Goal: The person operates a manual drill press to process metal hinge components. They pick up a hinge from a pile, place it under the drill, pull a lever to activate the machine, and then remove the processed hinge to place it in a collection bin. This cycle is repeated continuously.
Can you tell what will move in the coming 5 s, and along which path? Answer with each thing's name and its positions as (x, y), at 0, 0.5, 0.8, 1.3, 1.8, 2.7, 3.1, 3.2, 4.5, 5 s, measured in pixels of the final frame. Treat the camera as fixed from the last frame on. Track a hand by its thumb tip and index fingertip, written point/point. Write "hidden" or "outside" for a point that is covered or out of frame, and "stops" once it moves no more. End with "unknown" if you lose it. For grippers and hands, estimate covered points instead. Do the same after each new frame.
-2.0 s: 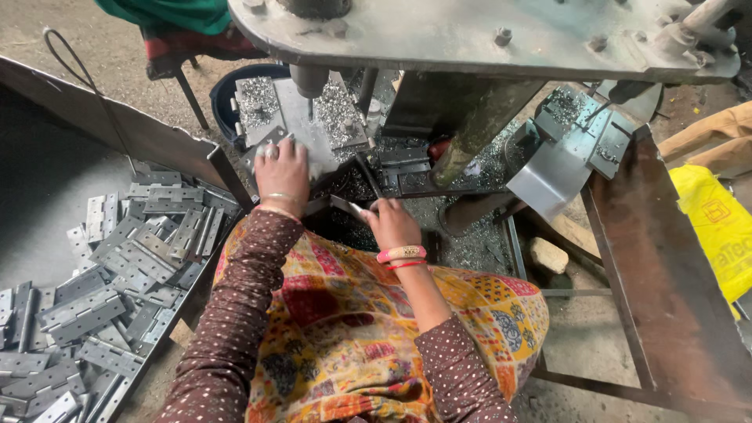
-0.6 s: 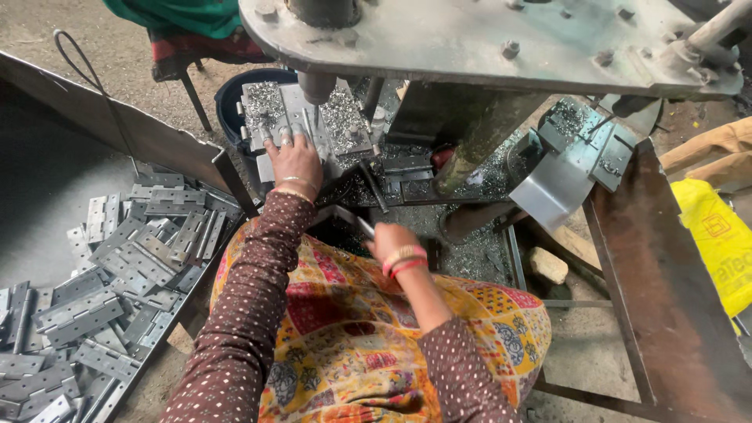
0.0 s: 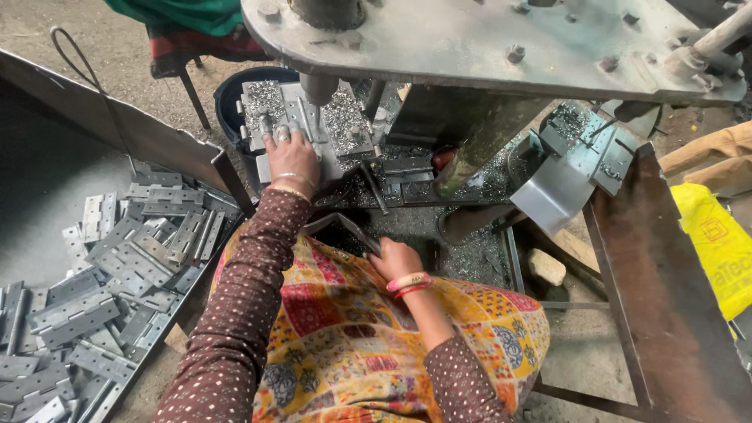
bent metal press lever: (350, 226) (348, 215) (348, 224) (351, 224) (362, 218) (355, 210) stops
steel butt hinge: (303, 118) (301, 119) (299, 115) (301, 100) (293, 86) hidden hidden hidden hidden hidden
steel butt hinge: hidden hidden hidden hidden hidden (156, 239) (166, 227) (165, 228) (119, 244) (209, 169)
left hand: (306, 153)/(303, 135) (305, 158)/(300, 144) (307, 158)/(298, 142) (307, 145)/(303, 135) (302, 146)/(285, 117) (195, 239)/(174, 216) (198, 240)/(180, 217) (197, 241)/(181, 216) (128, 257)/(115, 236) (216, 181)/(220, 179)
right hand: (367, 253)/(382, 251) (363, 246)/(380, 243) (360, 257)/(379, 258) (368, 255)/(384, 261) (371, 243)/(392, 239) (372, 239)/(394, 235) (373, 239)/(396, 236) (373, 239)/(396, 236) (375, 239)/(399, 235) (371, 242)/(393, 238)

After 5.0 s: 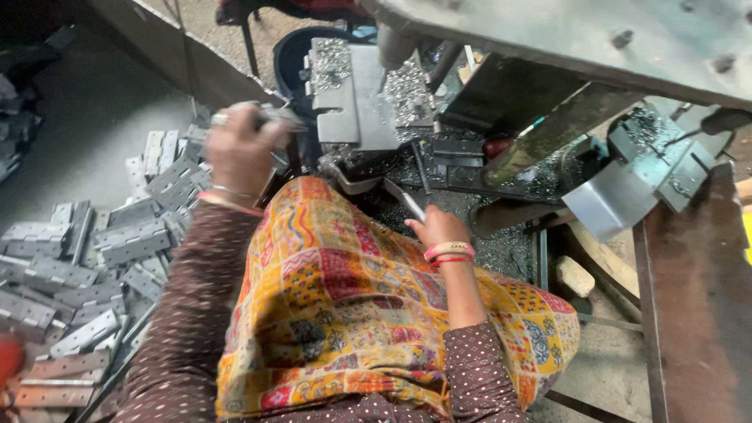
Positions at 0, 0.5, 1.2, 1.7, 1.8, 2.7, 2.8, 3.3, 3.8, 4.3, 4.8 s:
bent metal press lever: (396, 192) (389, 192) (389, 198) (386, 206) (388, 201) (388, 193) (387, 208) (388, 204) (390, 189) stops
steel butt hinge: (270, 118) (371, 129) (368, 107) (363, 108) (367, 105) (363, 88) (361, 90) (364, 79) (369, 112) (367, 108) (356, 122)
left hand: (275, 132)/(280, 130) (362, 159)/(365, 137) (366, 137)/(362, 118) (363, 140)/(357, 127) (363, 142)/(358, 129) (361, 123)/(357, 111) (358, 124)/(356, 107) (366, 116)/(358, 98) (364, 155)/(363, 151) (374, 120)/(367, 126) (373, 153)/(353, 134)
right hand: (407, 222)/(429, 222) (401, 227)/(419, 224) (401, 231)/(416, 233) (397, 238)/(412, 242) (397, 240)/(413, 244) (403, 229)/(418, 230) (399, 238)/(415, 243) (401, 236)/(417, 239) (409, 199)/(429, 197) (413, 193)/(432, 191) (399, 210)/(417, 215)

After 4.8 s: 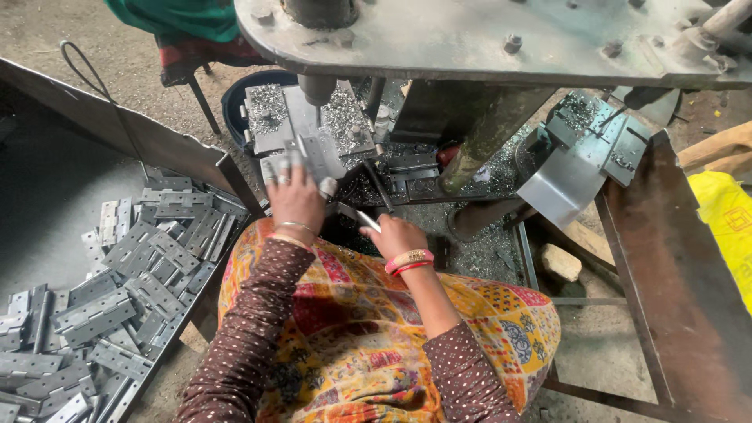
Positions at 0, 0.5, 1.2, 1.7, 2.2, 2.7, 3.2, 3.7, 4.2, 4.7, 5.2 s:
bent metal press lever: (350, 211) (355, 226) (353, 226) (352, 229) (358, 226) (363, 211) (363, 211) (364, 211) (359, 215) stops
steel butt hinge: (303, 153) (309, 139) (308, 129) (303, 121) (301, 107) stops
steel butt hinge: (174, 251) (174, 251) (174, 251) (174, 251) (174, 251) (174, 251) (165, 235) (173, 228) (189, 189) (304, 152) (302, 161)
left hand: (326, 180)/(304, 165) (317, 169)/(309, 154) (314, 164)/(308, 152) (314, 157)/(306, 151) (316, 151)/(306, 138) (234, 207)/(213, 199) (177, 238)/(157, 231) (192, 241)/(164, 229) (202, 204)/(184, 179) (287, 169)/(292, 148) (276, 174)/(281, 152)
right hand: (364, 228)/(384, 230) (372, 256)/(389, 257) (368, 257)/(385, 261) (369, 254)/(386, 258) (374, 254)/(391, 256) (381, 238)/(401, 232) (380, 240)/(401, 234) (382, 238)/(403, 233) (379, 243)/(397, 238) stops

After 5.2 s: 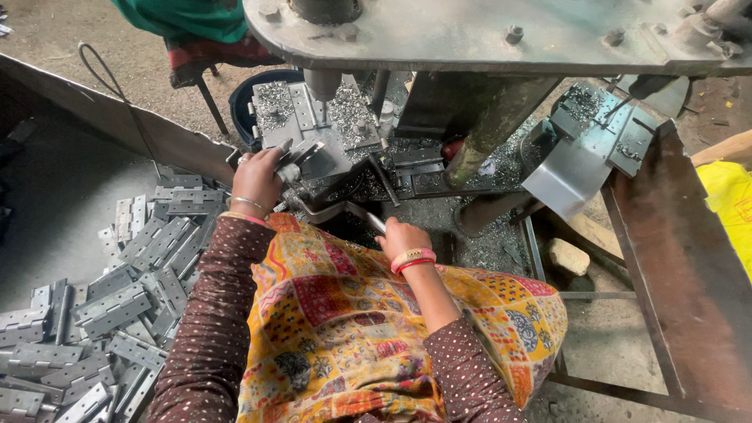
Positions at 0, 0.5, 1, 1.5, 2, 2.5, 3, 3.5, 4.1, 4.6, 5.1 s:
steel butt hinge: (301, 157) (305, 155) (314, 142) (312, 129) (307, 118) (305, 117) (301, 121) (302, 100) (303, 100) (335, 167) (309, 144)
left hand: (276, 171)/(281, 150) (318, 182)/(297, 160) (319, 163)/(313, 152) (318, 158)/(312, 144) (310, 154)/(306, 137) (311, 158)/(309, 148) (316, 162)/(305, 146) (314, 142)/(308, 135) (309, 142)/(309, 135) (330, 192)/(329, 180) (311, 160)/(302, 140)
right hand: (377, 239)/(394, 233) (375, 240)/(392, 234) (376, 242)/(391, 240) (375, 239)/(390, 234) (374, 234)/(389, 231) (372, 244)/(388, 243) (369, 254)/(385, 255) (373, 239)/(388, 239) (372, 248)/(389, 252) (368, 234)/(389, 231) (367, 234)/(387, 231)

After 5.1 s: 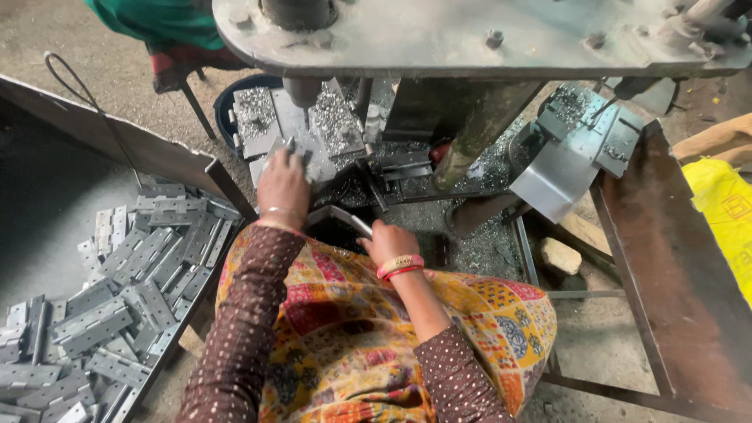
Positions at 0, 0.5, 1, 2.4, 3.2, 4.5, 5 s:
steel butt hinge: (296, 150) (299, 144) (298, 140) (292, 121) (292, 113) stops
left hand: (299, 166)/(290, 146) (316, 165)/(298, 152) (306, 168)/(298, 153) (308, 163)/(296, 148) (303, 156)/(293, 143) (158, 282)/(144, 270) (160, 308)/(137, 287)
right hand: (358, 240)/(378, 236) (362, 245)/(377, 241) (364, 252)/(377, 249) (362, 254)/(383, 257) (360, 244)/(379, 241) (371, 237)/(383, 230) (370, 236)/(381, 229)

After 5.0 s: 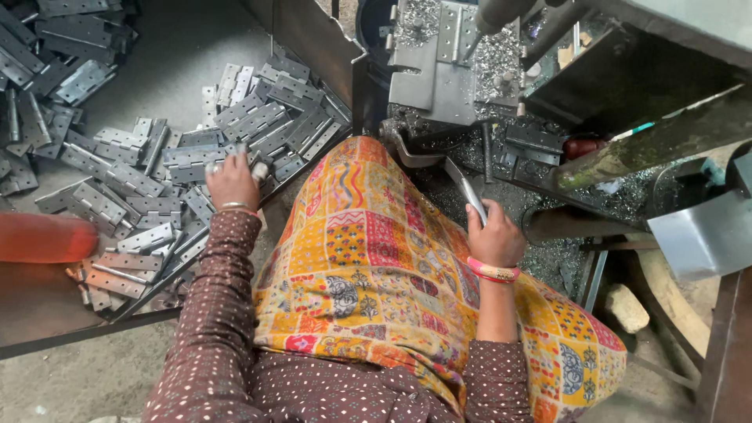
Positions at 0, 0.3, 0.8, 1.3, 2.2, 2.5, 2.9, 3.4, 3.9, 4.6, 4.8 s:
steel butt hinge: (241, 161) (243, 158) (244, 178) (276, 152) (417, 83) (416, 111) (473, 193) (466, 193) (455, 192) (444, 99) (444, 99)
left hand: (252, 177)/(241, 150) (263, 174)/(250, 155) (236, 185)/(228, 162) (276, 161)/(278, 141) (385, 104)/(410, 84) (404, 125)/(399, 112) (447, 210)/(468, 193) (439, 208)/(443, 189) (428, 196)/(432, 191) (413, 143)/(408, 135) (431, 137)/(416, 106)
right hand: (471, 205)/(484, 203) (472, 204)/(484, 203) (470, 207)/(485, 204) (465, 204)/(479, 202) (460, 205)/(473, 201) (465, 207)/(485, 188) (485, 198)/(476, 185) (481, 201)/(475, 187) (474, 203)/(466, 194) (481, 199)/(479, 184) (481, 200)/(480, 188)

